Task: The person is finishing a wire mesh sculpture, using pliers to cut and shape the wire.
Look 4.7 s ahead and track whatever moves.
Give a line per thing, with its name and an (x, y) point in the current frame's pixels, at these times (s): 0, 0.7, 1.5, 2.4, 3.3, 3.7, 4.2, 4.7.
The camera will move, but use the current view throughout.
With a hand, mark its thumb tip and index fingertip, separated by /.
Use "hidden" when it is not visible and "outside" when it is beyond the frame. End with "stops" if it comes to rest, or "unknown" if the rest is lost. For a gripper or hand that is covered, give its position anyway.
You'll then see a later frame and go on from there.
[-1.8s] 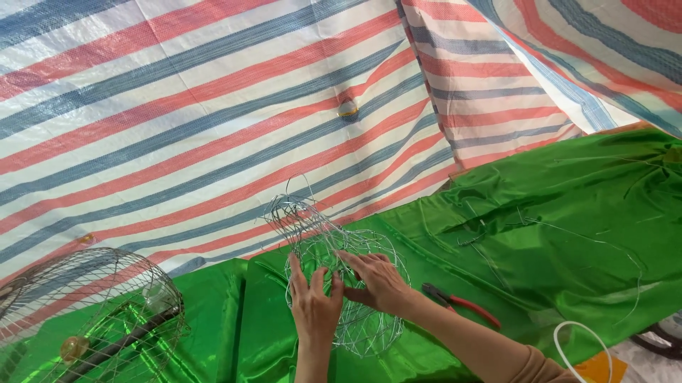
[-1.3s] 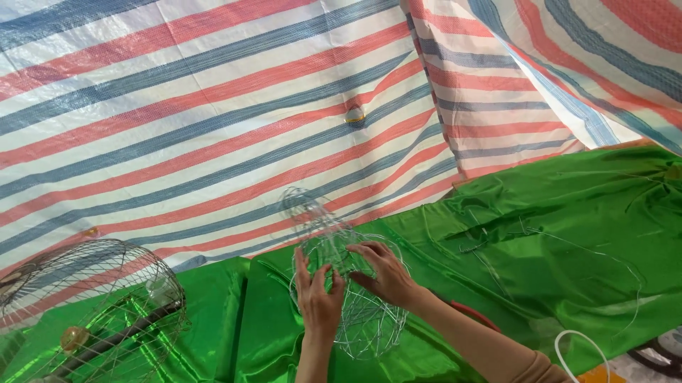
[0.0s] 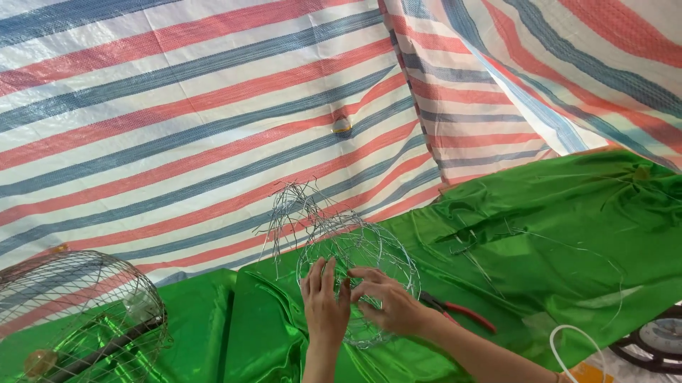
silver wire mesh sculpture: (350, 266) (342, 272) (355, 285) (348, 283) (345, 293) (338, 297) (340, 294) (348, 293)
left hand: (347, 281)/(332, 260) (347, 282)/(317, 274) (343, 282)/(324, 268) (332, 271)/(332, 271) (313, 285)/(305, 290) (303, 293)/(297, 298) (309, 293)/(302, 297) (319, 289)/(310, 292)
right hand: (359, 305)/(352, 302) (356, 265)/(347, 248) (366, 260)/(360, 242) (371, 275)/(367, 261) (366, 271)/(363, 249) (355, 280)/(347, 264) (355, 283)/(346, 282) (355, 264)/(351, 260)

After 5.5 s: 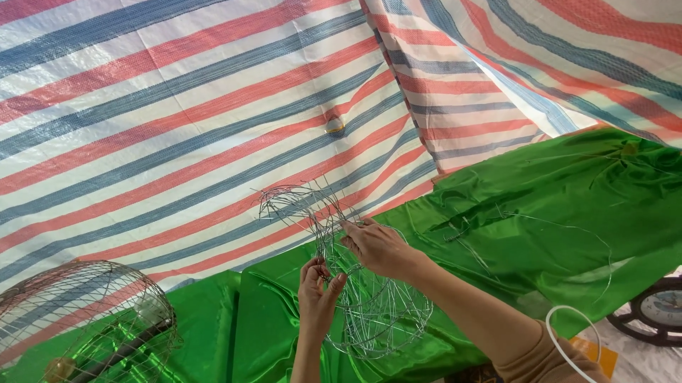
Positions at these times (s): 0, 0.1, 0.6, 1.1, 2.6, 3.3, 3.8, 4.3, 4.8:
left hand: (342, 276)/(333, 277) (344, 275)/(334, 277) (359, 273)/(347, 276) (357, 251)/(323, 246) (349, 279)/(326, 256) (360, 313)/(342, 287) (376, 328)/(340, 294) (387, 326)/(343, 299) (355, 333)/(314, 319)
right hand: (342, 243)/(341, 223) (344, 241)/(344, 224) (359, 221)/(364, 238) (356, 223)/(358, 235) (375, 253)/(381, 218) (390, 240)/(381, 233) (387, 251)/(381, 237) (394, 254)/(386, 261) (398, 252)/(389, 255)

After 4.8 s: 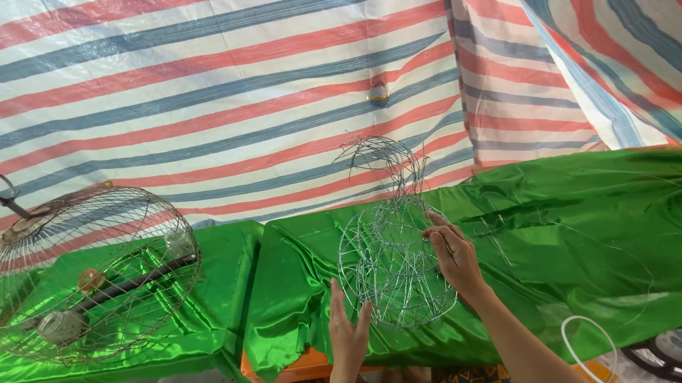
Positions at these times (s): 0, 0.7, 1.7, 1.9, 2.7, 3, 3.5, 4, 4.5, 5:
silver wire mesh sculpture: (396, 251) (416, 243) (422, 238) (415, 240) (416, 241) (420, 242) (434, 248) (447, 252) (447, 256) (450, 261)
left hand: (370, 302)/(332, 281) (344, 300)/(327, 282) (364, 291)/(331, 268) (365, 294)/(326, 268) (355, 302)/(339, 285) (376, 320)/(362, 298) (343, 285)/(343, 274) (371, 257)/(361, 242) (376, 269)/(372, 262) (363, 261)/(373, 260)
right hand: (432, 235)/(420, 236) (471, 221)/(466, 216) (487, 198)/(475, 193) (482, 198)/(471, 189) (485, 195)/(467, 191) (482, 193)/(471, 192) (477, 180)/(458, 185) (475, 184)/(462, 185) (479, 192)/(461, 193) (482, 186)/(466, 192)

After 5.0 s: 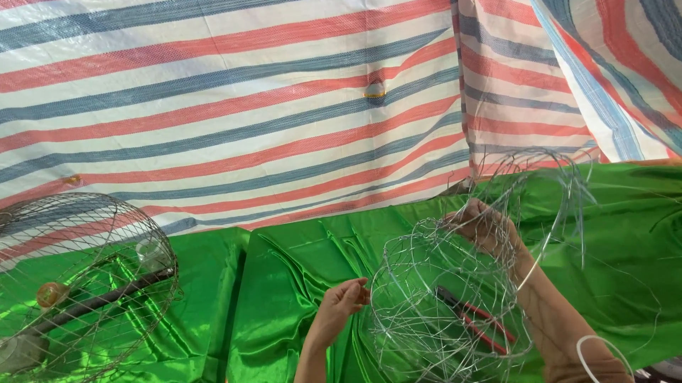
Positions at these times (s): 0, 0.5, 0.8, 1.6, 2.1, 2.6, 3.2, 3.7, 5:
silver wire mesh sculpture: (453, 293) (465, 293) (452, 288) (380, 267) (385, 272) (382, 263) (340, 190) (334, 237) (374, 246)
left hand: (357, 286)/(368, 282) (367, 289)/(383, 290) (366, 274)/(377, 275) (359, 228)/(359, 230) (370, 243)/(365, 239) (372, 240)/(368, 234) (369, 239)/(363, 232) (397, 284)/(396, 282) (413, 304)/(417, 293)
right hand: (491, 212)/(472, 216) (499, 208)/(467, 200) (499, 220)/(454, 191) (396, 260)/(384, 251) (386, 270)/(387, 270) (390, 272)/(390, 264) (398, 250)/(406, 242) (420, 244)/(400, 238) (441, 266)/(419, 280)

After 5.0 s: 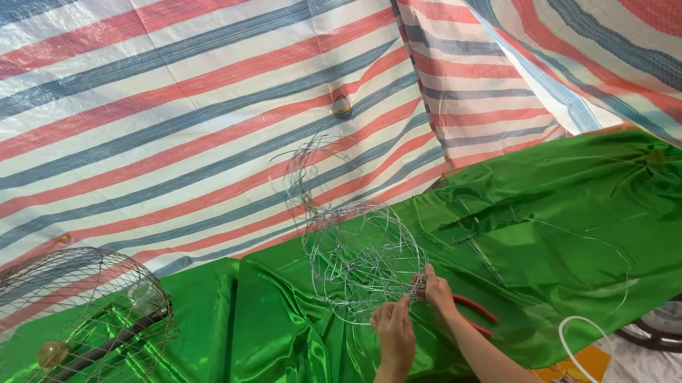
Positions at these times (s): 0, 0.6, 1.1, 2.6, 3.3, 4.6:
silver wire mesh sculpture: (360, 255) (373, 259) (375, 258) (380, 263) (380, 264) (374, 264)
left hand: (406, 308)/(408, 296) (403, 333)/(404, 332) (397, 341)/(392, 340) (363, 323)/(335, 304) (365, 326)/(336, 305) (284, 326)/(260, 315)
right hand: (428, 265)/(410, 282) (425, 235)/(424, 229) (399, 207)/(392, 211) (388, 224)/(394, 231) (384, 219)/(384, 233) (411, 224)/(402, 216)

